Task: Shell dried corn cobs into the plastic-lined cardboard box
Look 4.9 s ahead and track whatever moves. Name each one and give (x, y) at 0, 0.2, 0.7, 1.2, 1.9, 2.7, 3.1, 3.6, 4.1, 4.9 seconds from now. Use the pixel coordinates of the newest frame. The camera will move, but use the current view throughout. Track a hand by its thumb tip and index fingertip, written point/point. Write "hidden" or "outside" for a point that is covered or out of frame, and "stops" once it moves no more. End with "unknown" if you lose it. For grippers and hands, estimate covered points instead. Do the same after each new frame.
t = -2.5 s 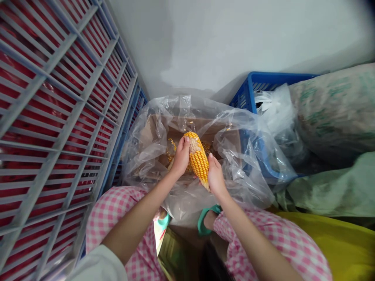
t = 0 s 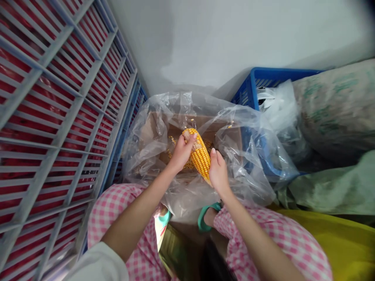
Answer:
left hand: (195, 134)/(195, 135) (192, 130)/(196, 134) (192, 132)/(194, 134) (194, 133)/(195, 134) (183, 126)/(193, 131) (184, 134)/(190, 142) (186, 135)/(189, 144) (177, 137)/(178, 137) (121, 145)/(126, 141) (124, 149)/(132, 145)
right hand: (214, 151)/(211, 161) (214, 150)/(212, 160) (213, 151)/(211, 161) (214, 151)/(212, 162) (216, 148)/(212, 158) (207, 154)/(202, 160) (210, 153)/(208, 163) (209, 151)/(210, 163) (210, 151)/(208, 162) (213, 149)/(209, 158)

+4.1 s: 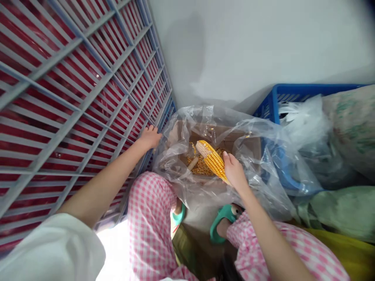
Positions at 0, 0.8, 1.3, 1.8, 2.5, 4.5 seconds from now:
dried yellow corn cob: (213, 161) (215, 158) (217, 157) (218, 155) (221, 153) (220, 162)
left hand: (156, 142)/(159, 140) (157, 146)/(162, 144) (193, 130)/(202, 136) (204, 135)/(207, 134) (215, 143)/(219, 153) (220, 152)/(228, 160)
right hand: (224, 153)/(222, 163) (227, 151)/(223, 160) (228, 150)/(220, 158) (225, 151)/(216, 157) (230, 148)/(222, 154) unknown

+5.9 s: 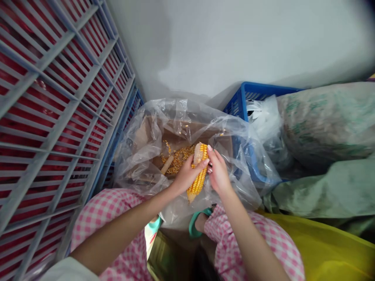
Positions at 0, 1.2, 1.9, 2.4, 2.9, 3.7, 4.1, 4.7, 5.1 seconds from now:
dried yellow corn cob: (198, 171) (192, 163) (188, 167) (185, 168) (183, 168) (189, 153) (188, 150) (189, 155) (188, 155)
small green-handled prying tool: hidden (222, 162) (203, 164) hidden hidden (210, 149) (212, 148) (210, 150) hidden
left hand: (204, 157)/(206, 155) (201, 166)/(193, 147) (194, 169)/(189, 156) unknown
right hand: (209, 149)/(205, 153) (216, 160)/(213, 164) (203, 161)/(199, 165) (195, 165)/(194, 168) (193, 169)/(192, 167) (211, 147)/(204, 151) (213, 145)/(209, 152) (208, 147)/(205, 154) (199, 151)/(196, 153)

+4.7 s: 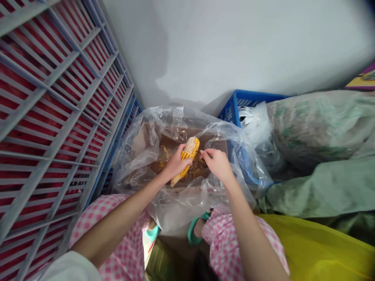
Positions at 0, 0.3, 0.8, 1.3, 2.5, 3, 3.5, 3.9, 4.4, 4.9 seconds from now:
left hand: (190, 162)/(189, 147) (189, 157)/(185, 147) (194, 165)/(190, 149) (189, 147)/(188, 148) (181, 151)/(186, 160) (178, 151)/(181, 158) unknown
right hand: (203, 152)/(201, 159) (195, 155)/(193, 158) unknown

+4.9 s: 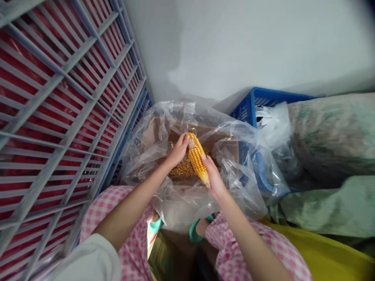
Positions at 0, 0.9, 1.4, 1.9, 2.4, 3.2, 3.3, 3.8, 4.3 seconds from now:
dried yellow corn cob: (197, 159) (195, 162) (195, 165) (198, 166) (195, 164) (195, 165) (197, 161) (190, 167) (191, 166)
left hand: (188, 137)/(191, 136) (185, 135)/(191, 141) (190, 141)/(192, 149) (186, 147)/(192, 154) (186, 148)/(188, 153) unknown
right hand: (201, 158)/(198, 155) (198, 160)/(197, 156) (196, 164)/(196, 160) (198, 164)/(198, 163) (196, 163)/(198, 162) (192, 167)/(197, 162) (195, 164)/(200, 160) (186, 174)/(193, 168) (185, 174)/(191, 169)

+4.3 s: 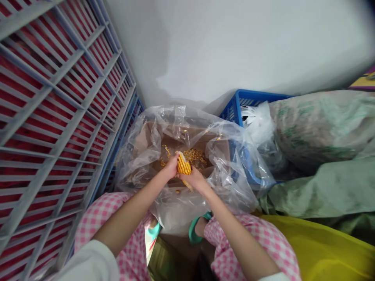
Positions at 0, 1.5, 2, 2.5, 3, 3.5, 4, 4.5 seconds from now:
dried yellow corn cob: (185, 168) (183, 169) (185, 168) (186, 168) (186, 167) (184, 167) (190, 164) (183, 156)
left hand: (179, 154)/(184, 156) (187, 156)/(184, 158) (190, 156)/(187, 157) (184, 155)/(188, 161) (188, 157)/(189, 161) (189, 155)/(189, 159) (189, 157)/(192, 158) (179, 145)/(189, 151)

